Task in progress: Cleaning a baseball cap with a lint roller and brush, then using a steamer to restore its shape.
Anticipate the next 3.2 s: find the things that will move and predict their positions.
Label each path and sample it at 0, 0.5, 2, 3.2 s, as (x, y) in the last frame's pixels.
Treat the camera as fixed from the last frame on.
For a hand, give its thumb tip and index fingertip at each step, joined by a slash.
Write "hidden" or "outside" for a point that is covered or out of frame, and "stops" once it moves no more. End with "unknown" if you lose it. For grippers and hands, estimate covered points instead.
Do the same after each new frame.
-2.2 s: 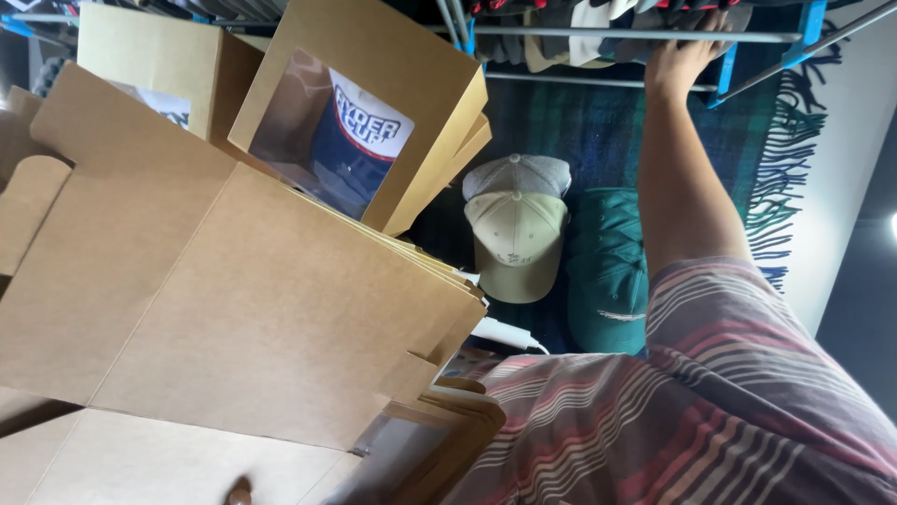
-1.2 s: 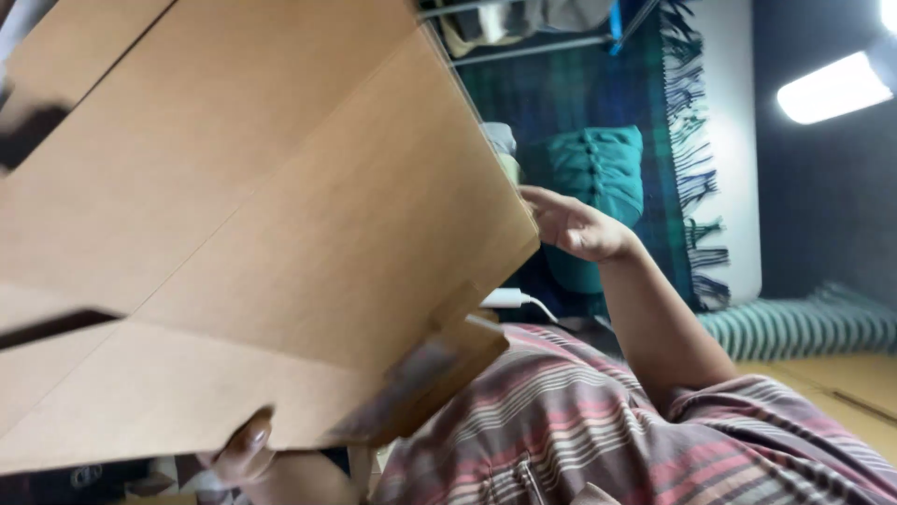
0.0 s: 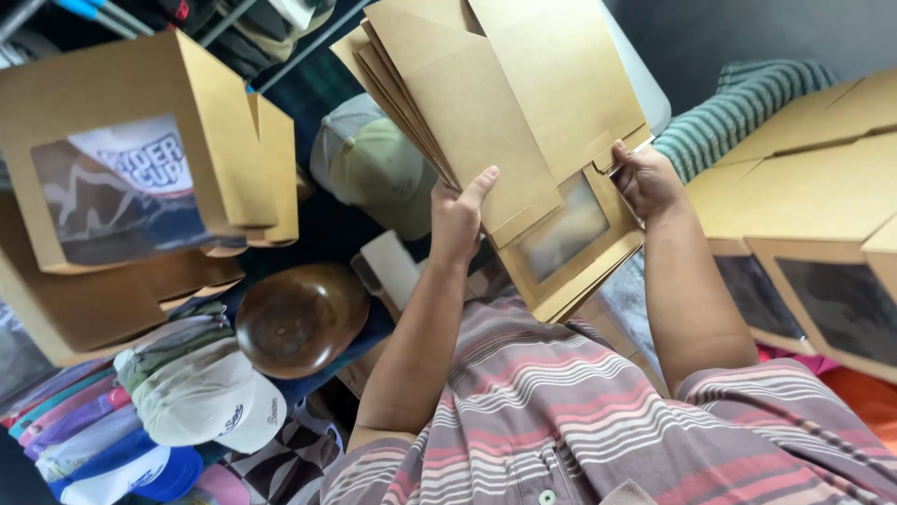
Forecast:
stack of flattened cardboard boxes: (512, 133) (582, 79) (608, 60) (605, 64)
left hand: (495, 164)/(484, 157) (570, 74)/(562, 85) (574, 85)/(528, 87) (567, 112)/(528, 110)
right hand: (618, 144)/(617, 147) (664, 80)/(666, 76) (687, 47)/(697, 30) (658, 84)/(679, 91)

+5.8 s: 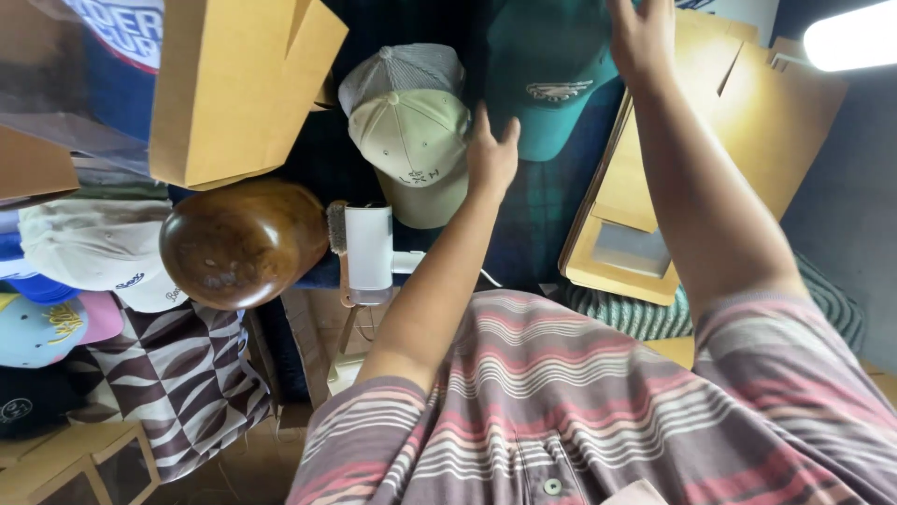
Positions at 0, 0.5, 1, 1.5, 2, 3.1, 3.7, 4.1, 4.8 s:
stack of flattened cardboard boxes: (708, 154) (708, 154) (708, 154) (708, 154) (708, 154) (625, 187) (655, 147) stops
stack of teal caps: (547, 63) (573, 66) stops
nested olive and gray caps: (406, 133) (406, 133) (422, 106) (419, 53) (416, 81) stops
left hand: (513, 124)/(482, 107) (428, 208)/(420, 217) (416, 174)/(404, 173) (410, 120)/(411, 127) (484, 166)/(488, 172) (559, 247)/(554, 211) (615, 438)/(646, 410) (623, 443)/(674, 423) (501, 346)/(511, 314)
right hand: outside (479, 193)/(490, 176) (490, 197)/(492, 185) (555, 205)/(550, 193) (681, 174)/(687, 163) (590, 328)/(611, 310) outside outside (568, 443)/(565, 427)

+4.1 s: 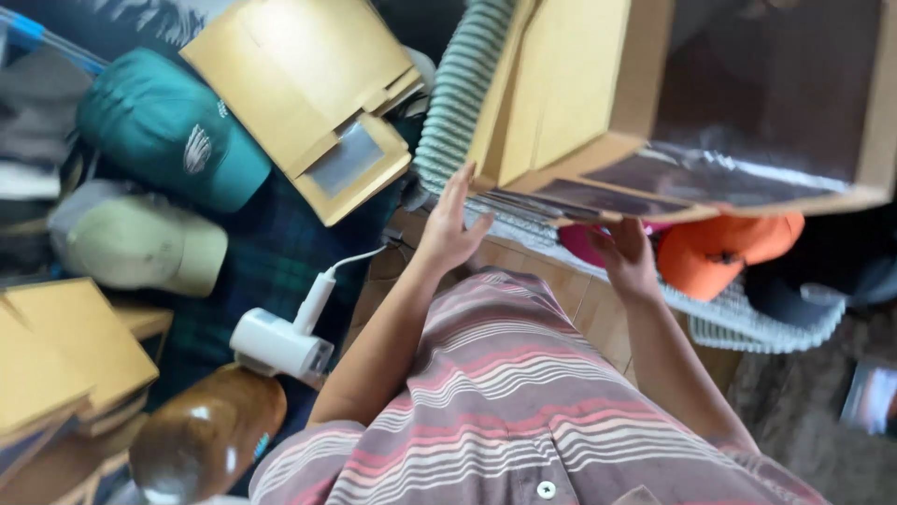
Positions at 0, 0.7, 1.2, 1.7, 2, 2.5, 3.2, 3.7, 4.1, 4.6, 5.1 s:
cream Red Sox baseball cap: outside outside outside outside outside outside (181, 478) (185, 459) (171, 483) (202, 450) (189, 465)
left hand: (492, 217)/(475, 164) (344, 289)/(329, 268) (276, 471)/(259, 461) outside outside outside outside outside outside (247, 481)/outside (233, 491)/outside
right hand: (588, 238)/(607, 214) (568, 265)/(553, 260) (330, 369)/(306, 364) outside outside outside (159, 493)/(160, 495) (132, 409)/(126, 414) (117, 449)/(110, 445) (154, 405)/(149, 399) (139, 452)/(94, 453)

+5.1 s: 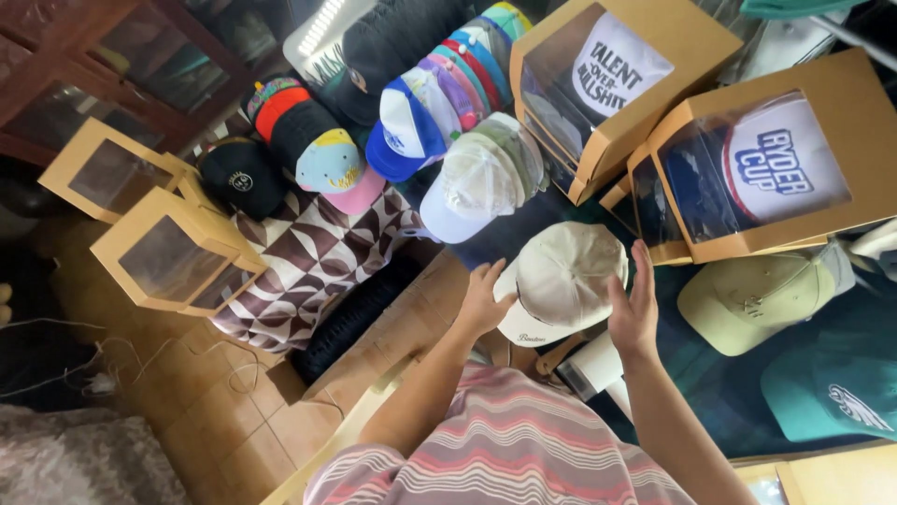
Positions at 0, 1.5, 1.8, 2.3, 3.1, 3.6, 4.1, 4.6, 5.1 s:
cream Red Sox baseball cap: (563, 278) (568, 281) (570, 275) (561, 288) (572, 290) (545, 289) (551, 294) (566, 283) (561, 281)
left hand: (517, 295)/(503, 258) (574, 218)/(592, 225) (539, 226)/(560, 220) (509, 283)/(513, 285) (511, 291)/(510, 294) (579, 256)/(593, 245) (605, 255)/(603, 256) (559, 216)/(581, 218) (496, 261)/(510, 255)
right hand: (617, 279)/(638, 248) (615, 290)/(627, 279) (618, 303)/(629, 283) (563, 345)/(563, 338) (563, 342)/(567, 341) (602, 278)/(624, 271) (617, 259)/(626, 266) (615, 326)/(620, 322) (552, 347)/(570, 339)

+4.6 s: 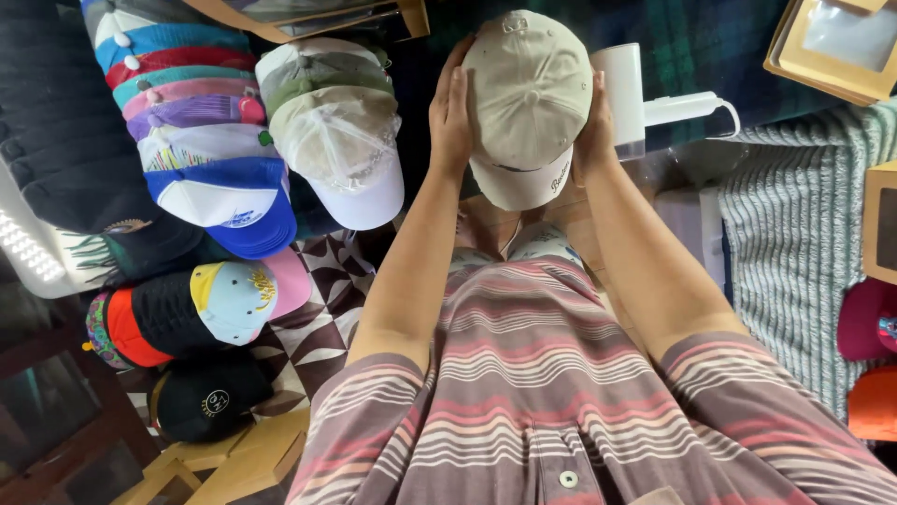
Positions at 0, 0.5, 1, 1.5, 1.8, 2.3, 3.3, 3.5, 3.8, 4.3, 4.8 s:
white handheld steamer: (624, 101) (624, 101) (624, 82) (623, 56) (629, 69) stops
wooden bristle brush: (581, 160) (581, 160) (581, 160) (581, 160) (577, 148) (643, 127) (538, 28) (570, 7) (579, 65) outside outside
left hand: (458, 68)/(468, 41) (465, 176)/(460, 153) (475, 186)/(472, 167) (476, 178)/(474, 165) (473, 178)/(472, 165) (465, 177)/(457, 155) (524, 173)/(520, 119) (519, 176)/(523, 122) (523, 178)/(523, 124) (519, 137)/(499, 87) outside
right hand: (603, 77)/(591, 67) (579, 160)/(583, 136) (602, 120)/(639, 42) (606, 93)/(622, 39) (576, 180)/(580, 139) (661, 179)/(663, 132) (573, 74)/(552, 38) (607, 57)/(585, 22) (612, 113)/(609, 76) (723, 35)/(715, 50) outside

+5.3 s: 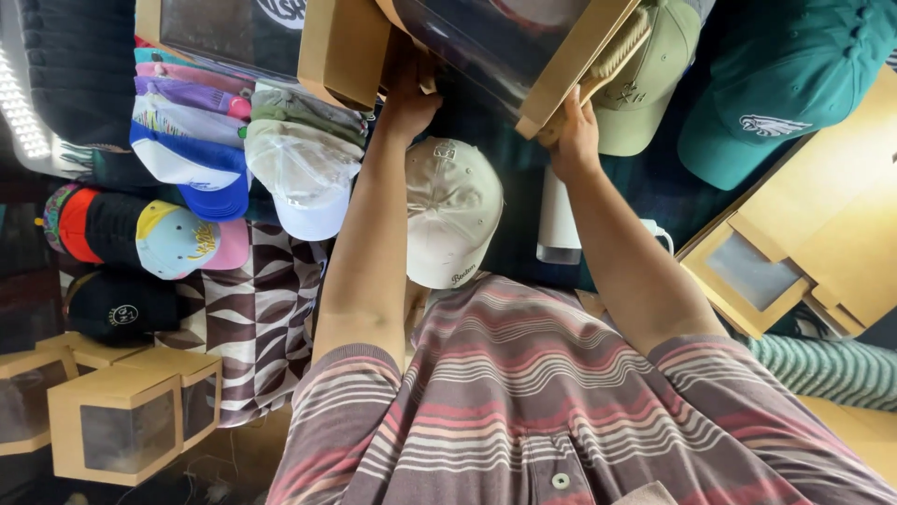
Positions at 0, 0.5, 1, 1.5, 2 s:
wooden bristle brush: (605, 67) (611, 58) (607, 33) (663, 71) (632, 46)
stacked window boxes with Ryder Cup cap: (512, 49) (499, 48) (482, 43) (488, 50) (503, 52)
left hand: (435, 99)/(433, 80) (444, 82)/(422, 51) (438, 75)/(422, 57) (434, 100)/(381, 53) (448, 77)/(406, 41)
right hand: (573, 86)/(564, 82) (577, 79)/(568, 74) (576, 53)/(567, 53) (610, 110)/(608, 74) (597, 69)/(601, 34)

